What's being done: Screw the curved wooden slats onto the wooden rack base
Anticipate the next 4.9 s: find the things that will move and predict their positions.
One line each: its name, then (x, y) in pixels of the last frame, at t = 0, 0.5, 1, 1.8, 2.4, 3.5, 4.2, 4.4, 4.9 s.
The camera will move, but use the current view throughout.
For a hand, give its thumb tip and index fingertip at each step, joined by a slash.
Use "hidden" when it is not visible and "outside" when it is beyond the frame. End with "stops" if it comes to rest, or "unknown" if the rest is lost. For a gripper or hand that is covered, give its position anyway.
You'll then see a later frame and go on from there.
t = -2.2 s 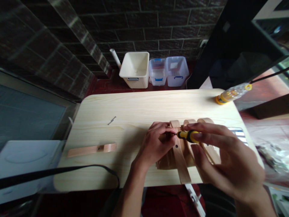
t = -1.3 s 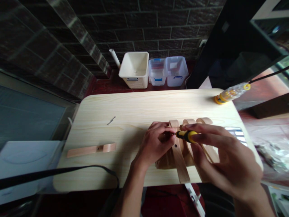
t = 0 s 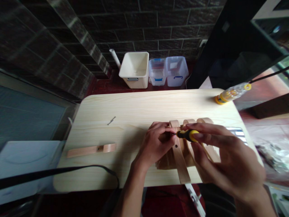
right hand: (191, 149)/(192, 140) (192, 149)/(193, 140) (192, 145)/(189, 137) (190, 150)/(185, 143) (189, 151)/(188, 144) (190, 151)/(190, 145) (192, 150)/(191, 147) (192, 150)/(190, 145) (192, 151)/(192, 151)

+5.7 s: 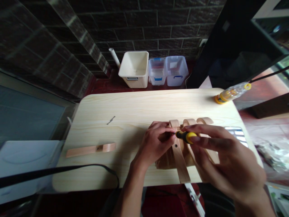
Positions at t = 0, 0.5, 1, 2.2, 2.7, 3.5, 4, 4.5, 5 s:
yellow and black screwdriver: (186, 137) (186, 137) (186, 137) (187, 135) (187, 134) (187, 133) (192, 131) (200, 111) (199, 115)
left hand: (174, 135)/(177, 133) (174, 135)/(177, 133) (174, 135)/(177, 134) (174, 135)/(177, 133) (174, 135)/(177, 133) (174, 136)/(175, 132) (175, 135)/(176, 132) (180, 125)/(179, 120) (182, 126)/(184, 121)
right hand: (193, 151)/(192, 147) (191, 152)/(188, 144) (192, 151)/(190, 143) (194, 148)/(194, 147) (193, 149)/(194, 148) (195, 146)/(189, 142) (203, 144)/(199, 140) (208, 119)/(201, 114) (207, 126)/(207, 115)

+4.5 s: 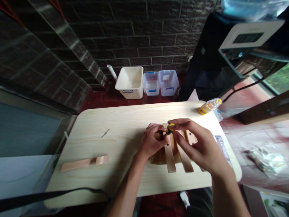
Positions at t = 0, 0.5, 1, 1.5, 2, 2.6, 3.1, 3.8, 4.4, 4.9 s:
yellow and black screwdriver: (170, 128) (174, 130) (174, 132) (169, 129) (179, 135) (176, 135) (175, 137) (176, 137) (173, 139) (174, 138)
left hand: (166, 136)/(165, 132) (168, 138)/(169, 133) (167, 139)/(168, 135) (167, 138)/(168, 135) (168, 137)/(169, 136) stops
right hand: (176, 134)/(170, 131) (180, 139)/(178, 131) (180, 143)/(175, 135) (177, 139)/(169, 131) (184, 148)/(183, 140) (185, 146)/(179, 141) (182, 147)/(176, 141) (182, 149)/(178, 143) (179, 151)/(172, 145) (179, 150)/(174, 144)

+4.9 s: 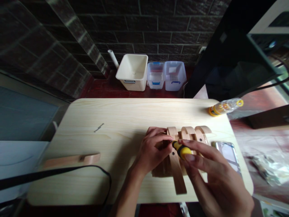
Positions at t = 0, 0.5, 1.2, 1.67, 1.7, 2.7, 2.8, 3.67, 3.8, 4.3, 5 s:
yellow and black screwdriver: (182, 149) (181, 149) (183, 147) (184, 147) (184, 147) (182, 143) (181, 145) (184, 146) stops
right hand: (187, 165)/(184, 161) (189, 164)/(183, 160) (188, 166)/(187, 159) (190, 166)/(190, 158) (190, 166)/(190, 158) (186, 162)/(183, 155) (185, 164)/(183, 160) (191, 168)/(186, 159) (190, 167)/(187, 157) (191, 165)/(186, 157) (193, 167)/(189, 164)

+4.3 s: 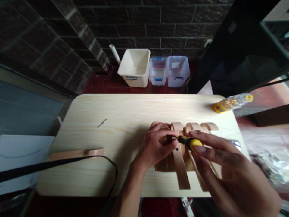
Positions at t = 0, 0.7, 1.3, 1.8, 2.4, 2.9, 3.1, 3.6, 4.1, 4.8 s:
right hand: (196, 161)/(192, 153) (199, 164)/(195, 161) (198, 160)/(195, 157) (198, 161)/(196, 155) (196, 163)/(198, 153) (193, 163)/(195, 156) (193, 164)/(195, 156) (195, 164)/(196, 155) (196, 163)/(195, 159) (196, 162)/(195, 154)

